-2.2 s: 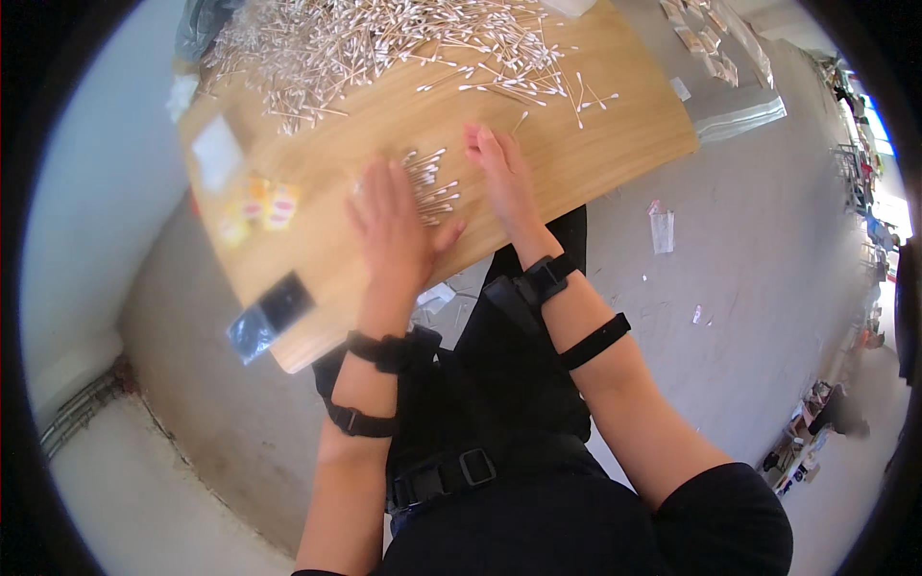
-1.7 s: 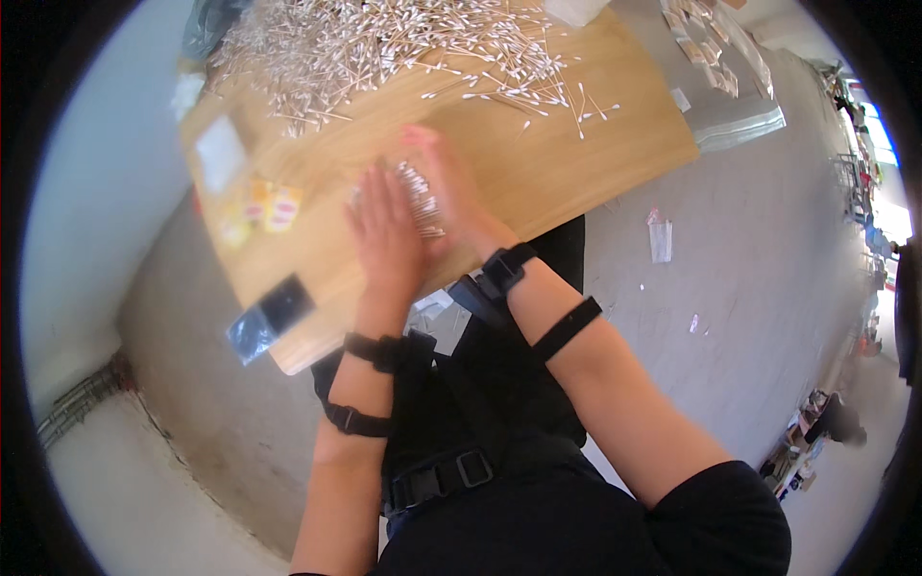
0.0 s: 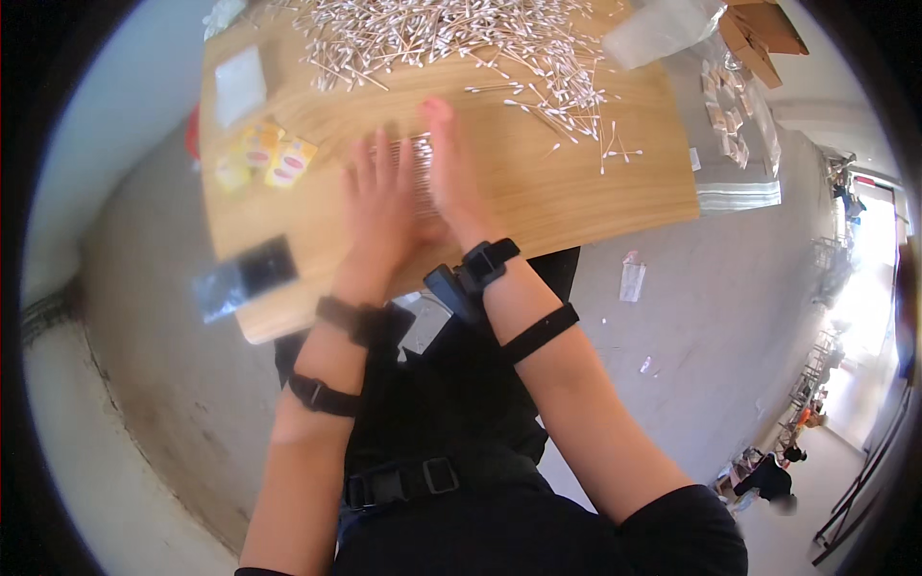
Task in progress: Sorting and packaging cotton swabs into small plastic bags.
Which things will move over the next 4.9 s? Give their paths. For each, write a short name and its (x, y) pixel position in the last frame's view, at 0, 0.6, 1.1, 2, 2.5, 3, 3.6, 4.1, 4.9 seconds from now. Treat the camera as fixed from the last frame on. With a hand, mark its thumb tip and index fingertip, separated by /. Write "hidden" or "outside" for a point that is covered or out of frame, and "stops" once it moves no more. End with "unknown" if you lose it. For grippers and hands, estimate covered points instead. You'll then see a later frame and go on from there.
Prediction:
left hand: (435, 229)/(401, 139) (453, 238)/(396, 157) (459, 235)/(398, 158) (452, 245)/(393, 160) (443, 243)/(397, 162) (432, 226)/(384, 138) (424, 219)/(357, 129) (427, 239)/(360, 151) (367, 166)/(355, 173)
right hand: (433, 119)/(428, 102) (433, 193)/(435, 183) (441, 195)/(446, 188) (520, 118)/(529, 103) (407, 130)/(408, 129) (421, 113)/(417, 103) (498, 126)/(467, 113) (441, 113)/(428, 101) (412, 150)/(413, 146)

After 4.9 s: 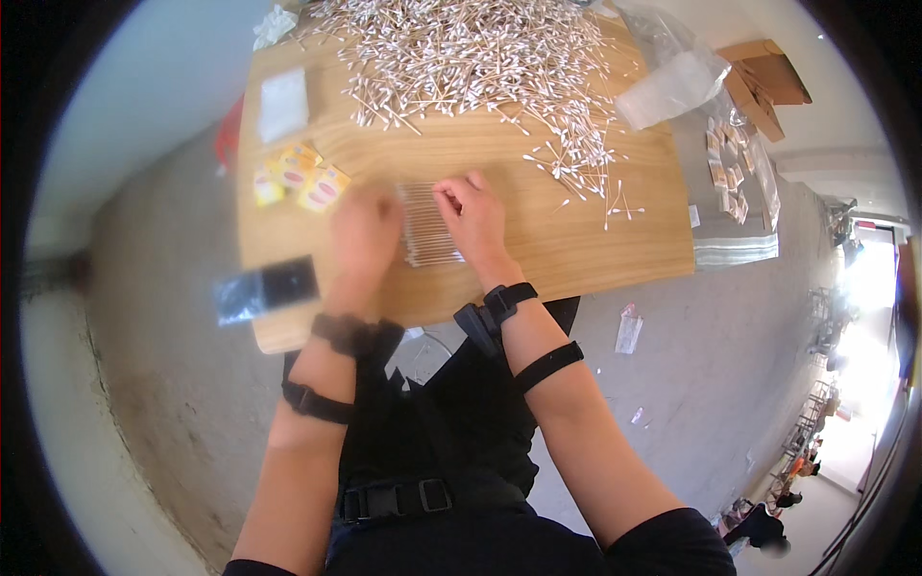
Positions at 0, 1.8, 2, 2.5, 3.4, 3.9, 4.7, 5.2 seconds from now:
large bunch of cotton swabs: (428, 226) (433, 230) (434, 231) (434, 243) (312, 282) (276, 291) (262, 297) (256, 297)
left hand: (396, 204)/(384, 208) (464, 298)/(430, 223) (464, 299)/(430, 224) (478, 302)/(432, 224) (350, 292)/(324, 241) (352, 311)/(296, 248) (277, 287)/(267, 282) (283, 297)/(267, 291)
right hand: (439, 195)/(439, 191) (496, 211)/(477, 192) (481, 209)/(472, 193) (451, 214)/(452, 208) (331, 242)/(331, 222) (307, 230)/(299, 206) (303, 234)/(291, 215) (306, 234)/(289, 215)

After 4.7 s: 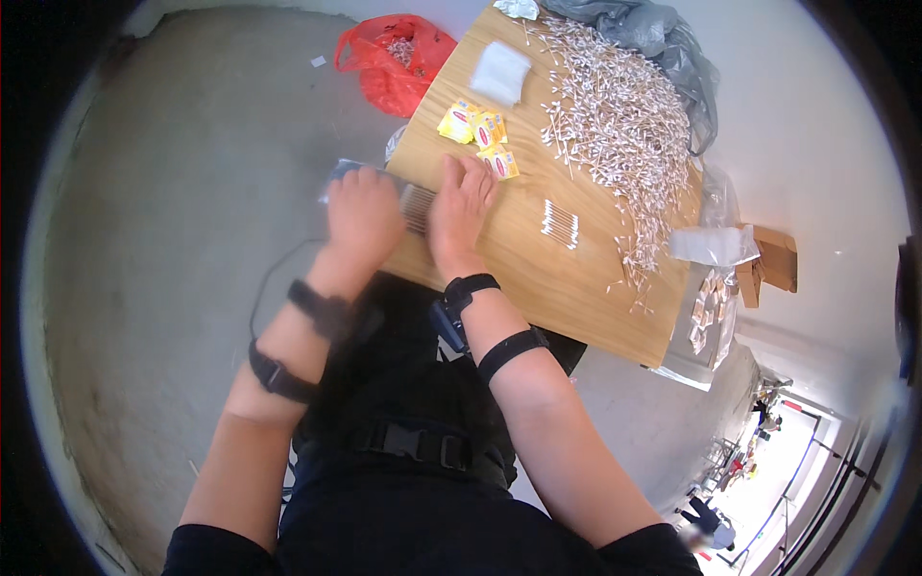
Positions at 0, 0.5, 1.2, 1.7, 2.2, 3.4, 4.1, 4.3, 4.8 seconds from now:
large bunch of cotton swabs: (413, 209) (410, 205) (412, 206) (414, 207) (404, 201) (382, 193) stops
yellow label card: (498, 161) (498, 161) (498, 161) (498, 161) (498, 161) (492, 161) (487, 191) (417, 229) (420, 206)
left hand: (387, 205)/(379, 193) (389, 218)/(379, 202) (386, 208)/(374, 204) (388, 202)/(378, 197) (388, 202)/(377, 193) (341, 166)/(339, 175) (329, 170)/(320, 160) (410, 205)/(409, 194) (382, 208)/(368, 201)
right hand: (447, 180)/(448, 158) (450, 182)/(449, 156) (445, 179)/(449, 156) (446, 181)/(450, 155) (428, 175)/(433, 150) (463, 168)/(486, 153) (500, 178)/(503, 170) (419, 204)/(418, 195) (432, 206)/(435, 195)

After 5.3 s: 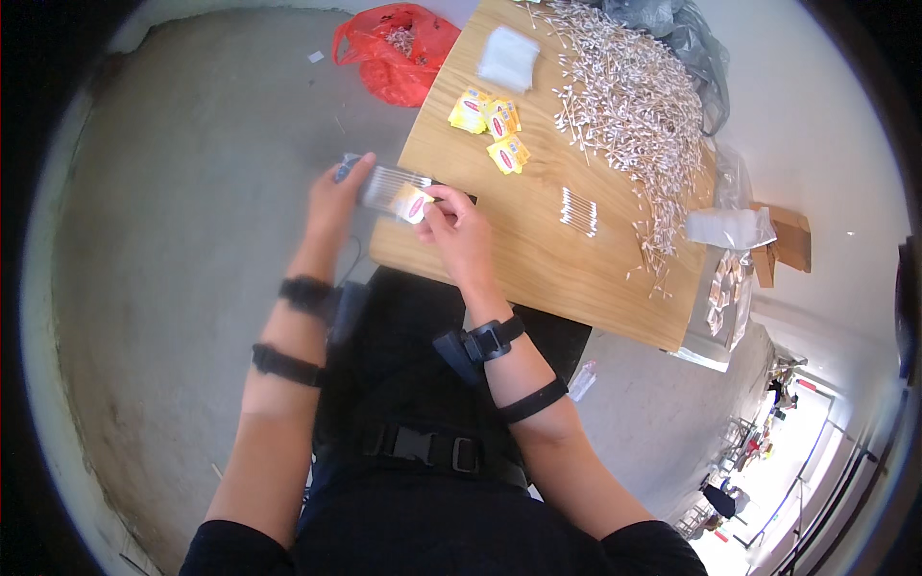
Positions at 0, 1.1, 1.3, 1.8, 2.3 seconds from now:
small bunch of cotton swabs: (579, 212) (579, 212) (579, 212) (567, 239) (541, 239)
left hand: (369, 159)/(366, 169) (446, 176)/(422, 118) (556, 239)/(567, 183) (550, 266)/(565, 211) (530, 278)/(538, 211)
right hand: (426, 205)/(425, 193) (604, 233)/(593, 213) (624, 267)/(606, 248) (605, 236)/(588, 212) (551, 181)/(559, 174)

